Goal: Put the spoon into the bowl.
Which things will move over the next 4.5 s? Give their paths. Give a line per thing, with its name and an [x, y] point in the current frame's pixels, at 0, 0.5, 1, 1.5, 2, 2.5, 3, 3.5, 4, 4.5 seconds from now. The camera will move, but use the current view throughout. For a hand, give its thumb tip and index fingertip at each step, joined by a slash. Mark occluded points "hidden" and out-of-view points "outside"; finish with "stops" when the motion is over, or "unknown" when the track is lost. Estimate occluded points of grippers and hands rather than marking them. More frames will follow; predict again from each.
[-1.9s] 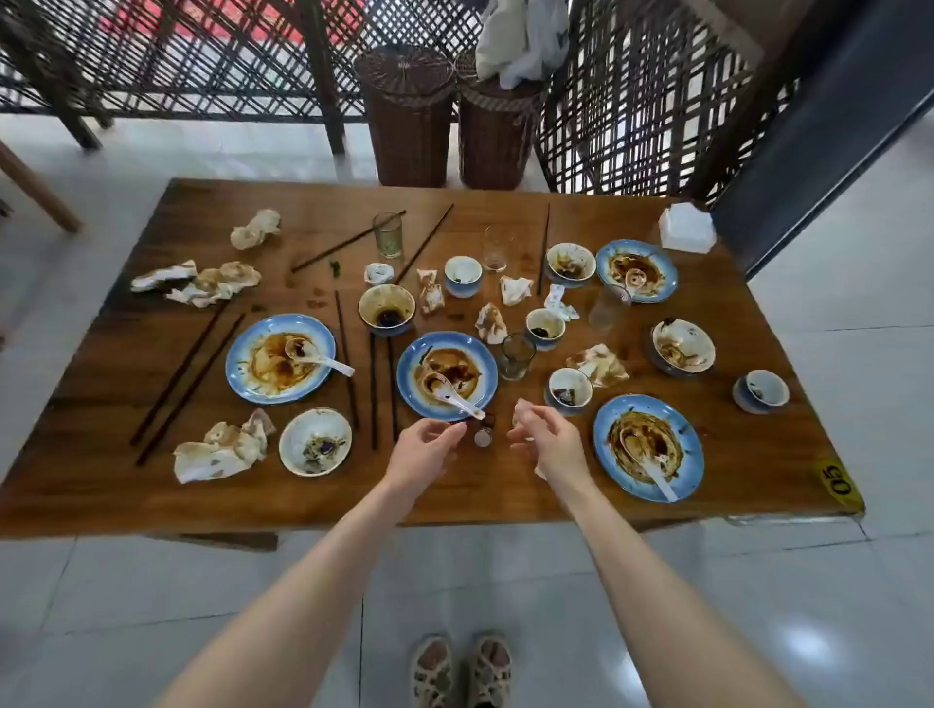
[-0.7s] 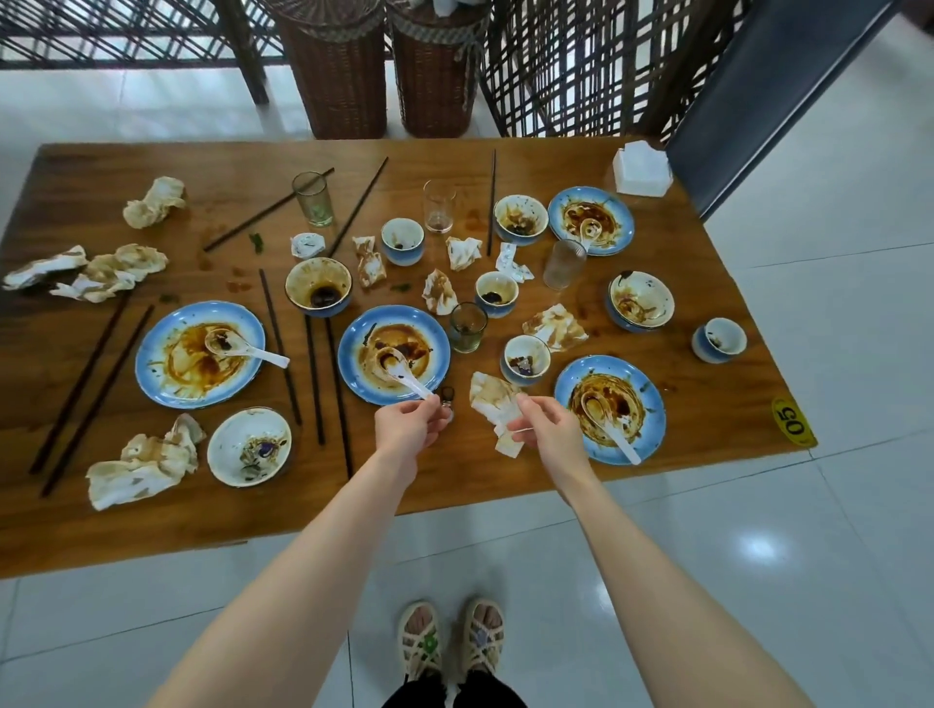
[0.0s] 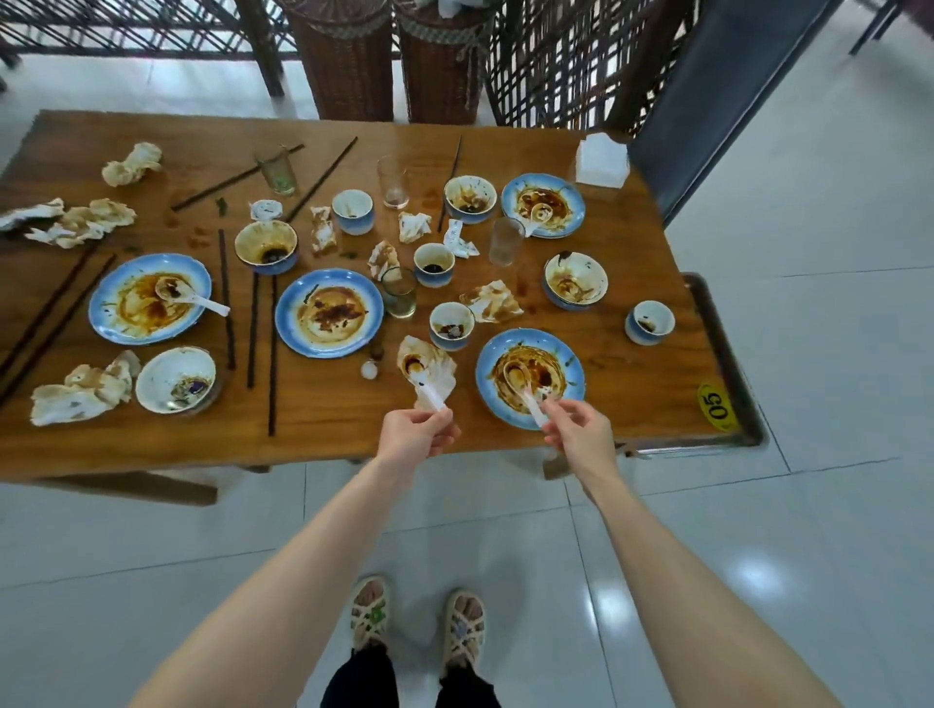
white ceramic soup spoon: [422, 381] [437, 392] [412, 374] [333, 313] [258, 260] [259, 249] [265, 255] stops
white ceramic soup spoon: [524, 391] [522, 389] [525, 358] [439, 287] [329, 251] [282, 226] [265, 245] [260, 245] [266, 248] [270, 250]
white ceramic soup spoon: [187, 296] [187, 296] [187, 296] [187, 296] [187, 296] [187, 296] [187, 296] [187, 296] [188, 292] [216, 225]
left hand: [448, 408]/[452, 421] [460, 418]/[463, 426] [438, 400]/[441, 406] [357, 339]/[361, 347] [269, 281]/[277, 294] [256, 256]/[262, 267] [227, 266]/[240, 284] [203, 287]/[207, 303] [221, 294]/[218, 307] [231, 239]/[231, 247]
right hand: [547, 395]/[546, 402] [535, 406]/[539, 409] [537, 383]/[539, 383] [449, 313]/[448, 315] [333, 270]/[334, 273] [285, 236]/[284, 235] [262, 241]/[265, 246] [247, 239]/[253, 253] [265, 244]/[270, 251] [301, 224]/[307, 234]

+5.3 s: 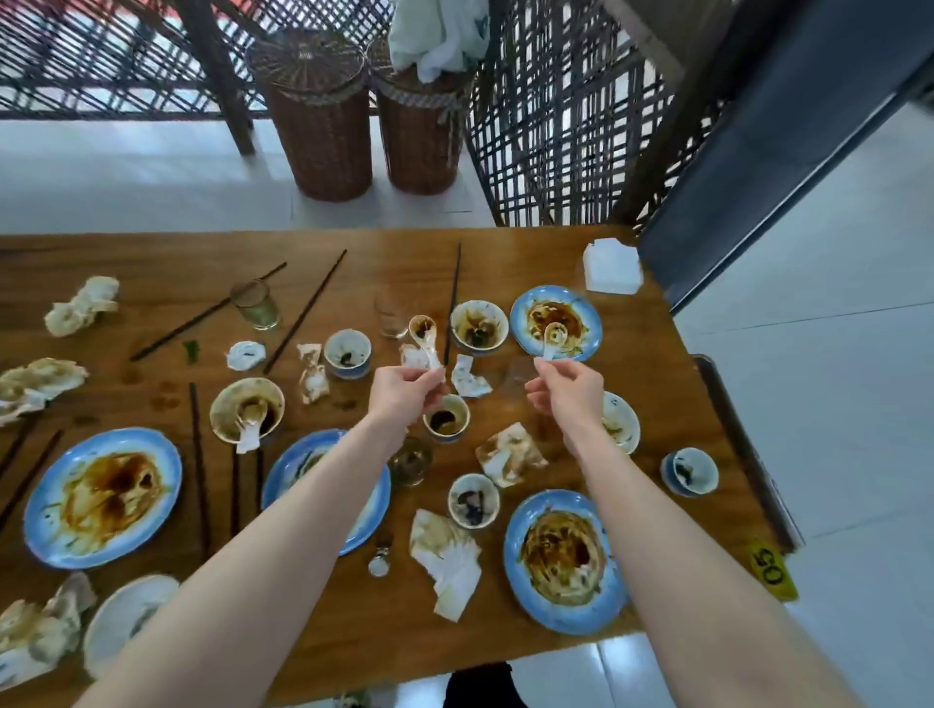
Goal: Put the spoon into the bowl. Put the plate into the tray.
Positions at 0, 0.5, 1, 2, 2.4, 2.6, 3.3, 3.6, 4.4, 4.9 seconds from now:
white ceramic soup spoon: [425, 339] [464, 328] [460, 322] [325, 354] [238, 407] [231, 412] [244, 423] stops
white ceramic soup spoon: [553, 340] [553, 340] [552, 341] [412, 322] [307, 372] [284, 386] [250, 409] [244, 411] [259, 416] [259, 416]
left hand: [440, 367]/[444, 381] [478, 351]/[485, 358] [477, 345]/[485, 350] [340, 387]/[353, 398] [245, 432]/[252, 451] [230, 430]/[237, 446] [215, 429]/[234, 443] [212, 437]/[225, 441] [227, 472]/[231, 468] [260, 518]/[244, 511]
right hand: [540, 358]/[535, 365] [561, 343]/[560, 351] [539, 353]/[547, 358] [417, 354]/[420, 350] [306, 402]/[313, 398] [286, 416]/[294, 412] [254, 430]/[262, 425] [247, 427]/[254, 427] [301, 438]/[302, 436] [346, 486]/[348, 481]

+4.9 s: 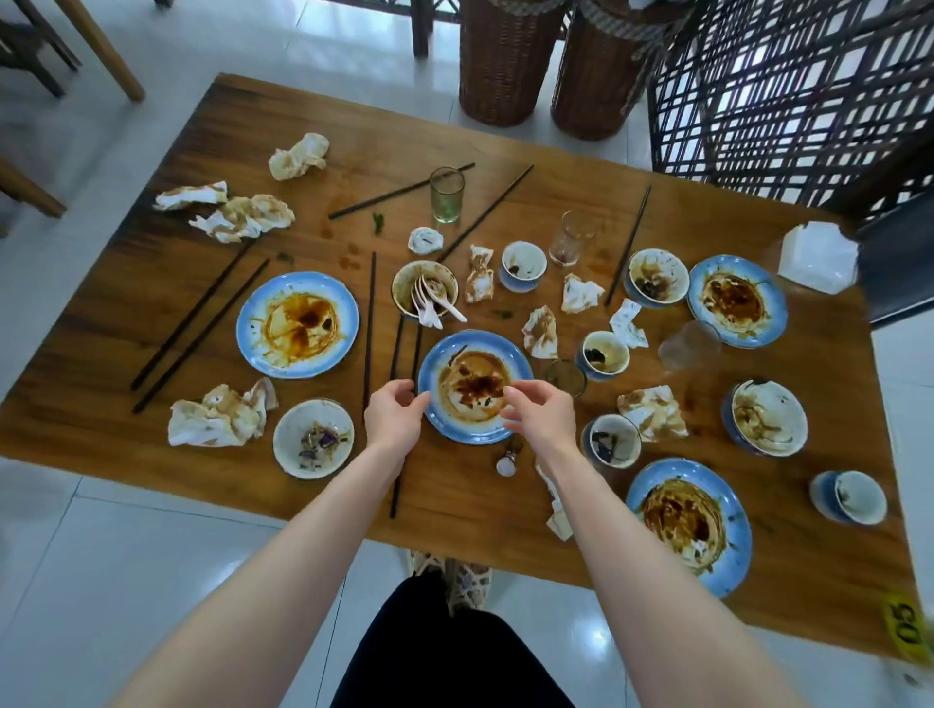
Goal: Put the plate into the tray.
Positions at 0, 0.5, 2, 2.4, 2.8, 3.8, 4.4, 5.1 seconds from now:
blue-rimmed plate with dark scraps: [474, 385] [475, 386] [344, 346] [290, 323] [294, 321] [300, 323] [306, 316] [408, 323]
left hand: [424, 387]/[406, 377] [428, 398]/[412, 386] [287, 374]/[277, 367] [230, 340]/[223, 329] [237, 334]/[230, 324] [243, 320]/[238, 303] [247, 312]/[246, 291] [342, 308]/[344, 282]
right hand: [508, 384]/[508, 381] [526, 408]/[535, 406] [407, 359]/[409, 358] [342, 339]/[347, 341] [341, 337]/[348, 339] [345, 328]/[370, 322] [354, 325]/[380, 319] [461, 348]/[487, 340]

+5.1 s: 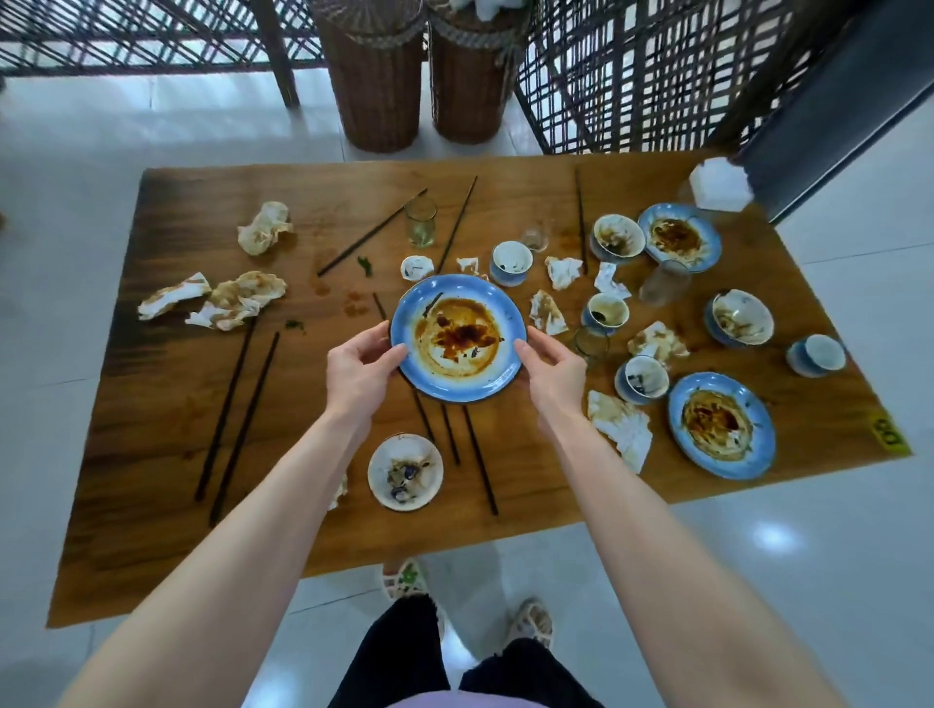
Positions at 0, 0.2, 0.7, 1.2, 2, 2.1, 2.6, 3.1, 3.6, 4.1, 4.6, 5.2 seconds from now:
blue-rimmed plate with dark scraps: [458, 337] [523, 345] [701, 406] [752, 403] [730, 423] [727, 426] [724, 424] [727, 423] [727, 422] [742, 404] [758, 348] [747, 243]
left hand: [405, 342]/[391, 320] [472, 348]/[459, 325] [660, 404]/[639, 381] [710, 395]/[694, 376] [700, 442]/[674, 424] [700, 444]/[674, 427] [696, 441]/[664, 426] [703, 439]/[669, 423] [708, 440]/[666, 418] [719, 419]/[679, 392] [734, 360]/[694, 334] [727, 253]/[692, 233]
right hand: [515, 341]/[528, 329] [582, 351]/[591, 339] [763, 414]/[762, 404] [813, 415]/[810, 407] [777, 411]/[770, 400] [773, 412]/[766, 403] [769, 411]/[763, 404] [769, 409]/[763, 402] [764, 411]/[756, 397] [783, 394]/[774, 380] [804, 341]/[798, 328] [789, 235]/[782, 229]

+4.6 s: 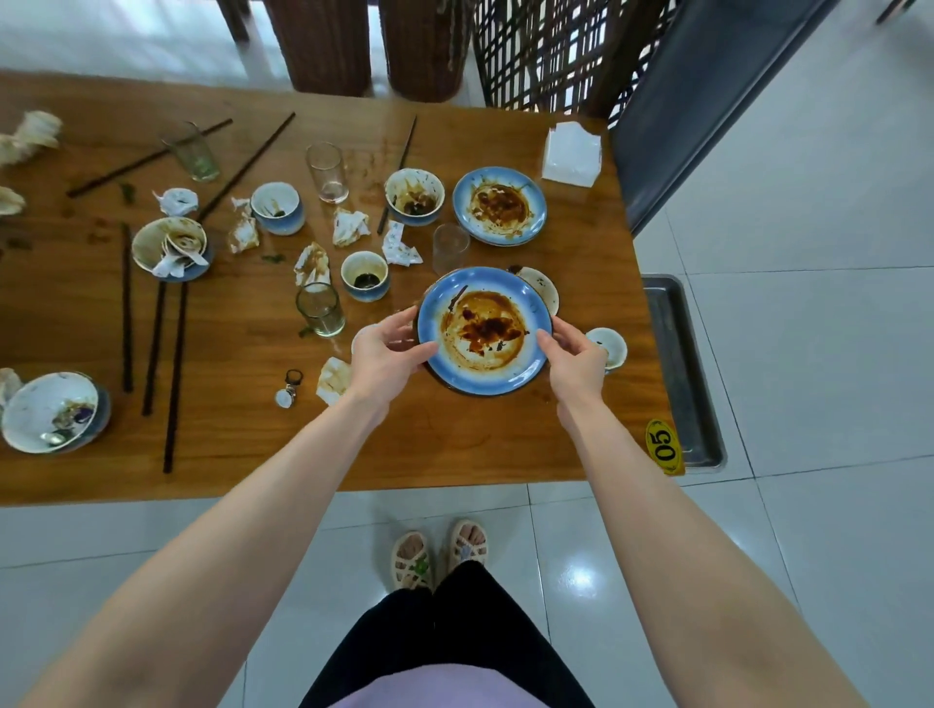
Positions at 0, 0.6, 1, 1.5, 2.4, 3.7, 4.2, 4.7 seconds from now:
blue-rimmed plate with dark scraps: [485, 330] [514, 223] [510, 202] [503, 208] [499, 210] [580, 201] [647, 234] [699, 277]
left hand: [438, 338]/[414, 304] [480, 219]/[456, 193] [481, 189]/[459, 168] [472, 195]/[453, 172] [471, 207]/[452, 175] [558, 205]/[536, 163] [650, 254]/[610, 219] [711, 300]/[671, 268]
right hand: [539, 328]/[549, 315] [568, 209]/[572, 203] [559, 189]/[563, 184] [548, 196]/[555, 190] [539, 202]/[548, 196] [631, 199]/[636, 191] [712, 230]/[707, 217] [767, 274]/[760, 259]

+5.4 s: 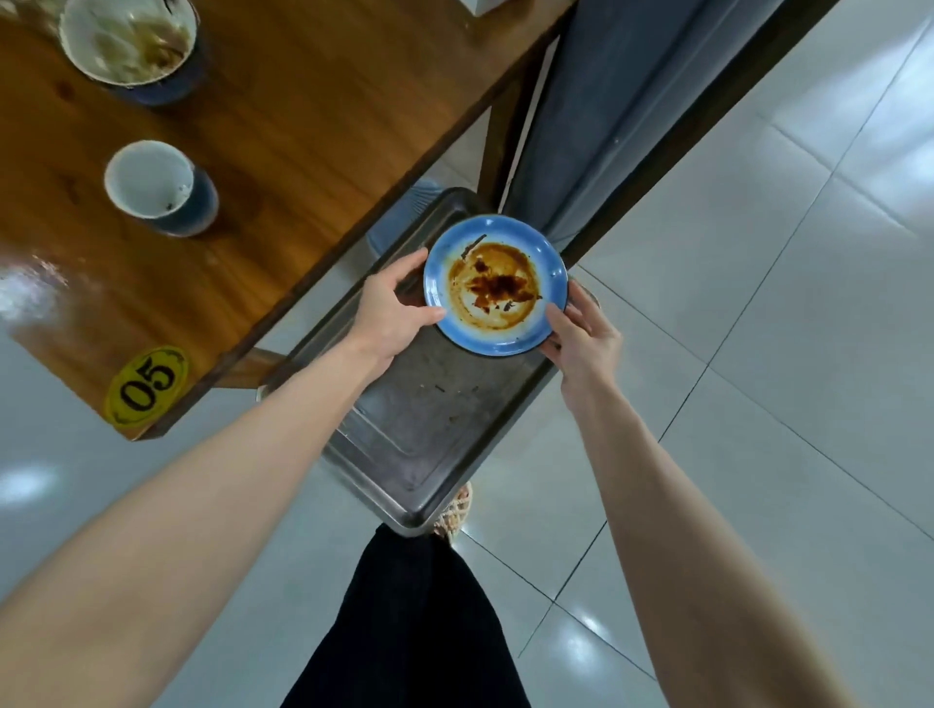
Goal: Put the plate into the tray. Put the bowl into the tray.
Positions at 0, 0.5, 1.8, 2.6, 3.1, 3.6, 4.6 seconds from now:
blue-rimmed plate with dark scraps: [495, 285] [471, 267] [453, 262] stops
left hand: [445, 314]/[424, 255] [435, 288]/[420, 242] [427, 285]/[409, 254] [395, 240]/[352, 186] outside outside outside
right hand: [545, 304]/[561, 285] [509, 281]/[521, 265] [497, 276]/[517, 262] [490, 167]/[517, 141] [157, 9]/outside outside [150, 8]/[212, 17]

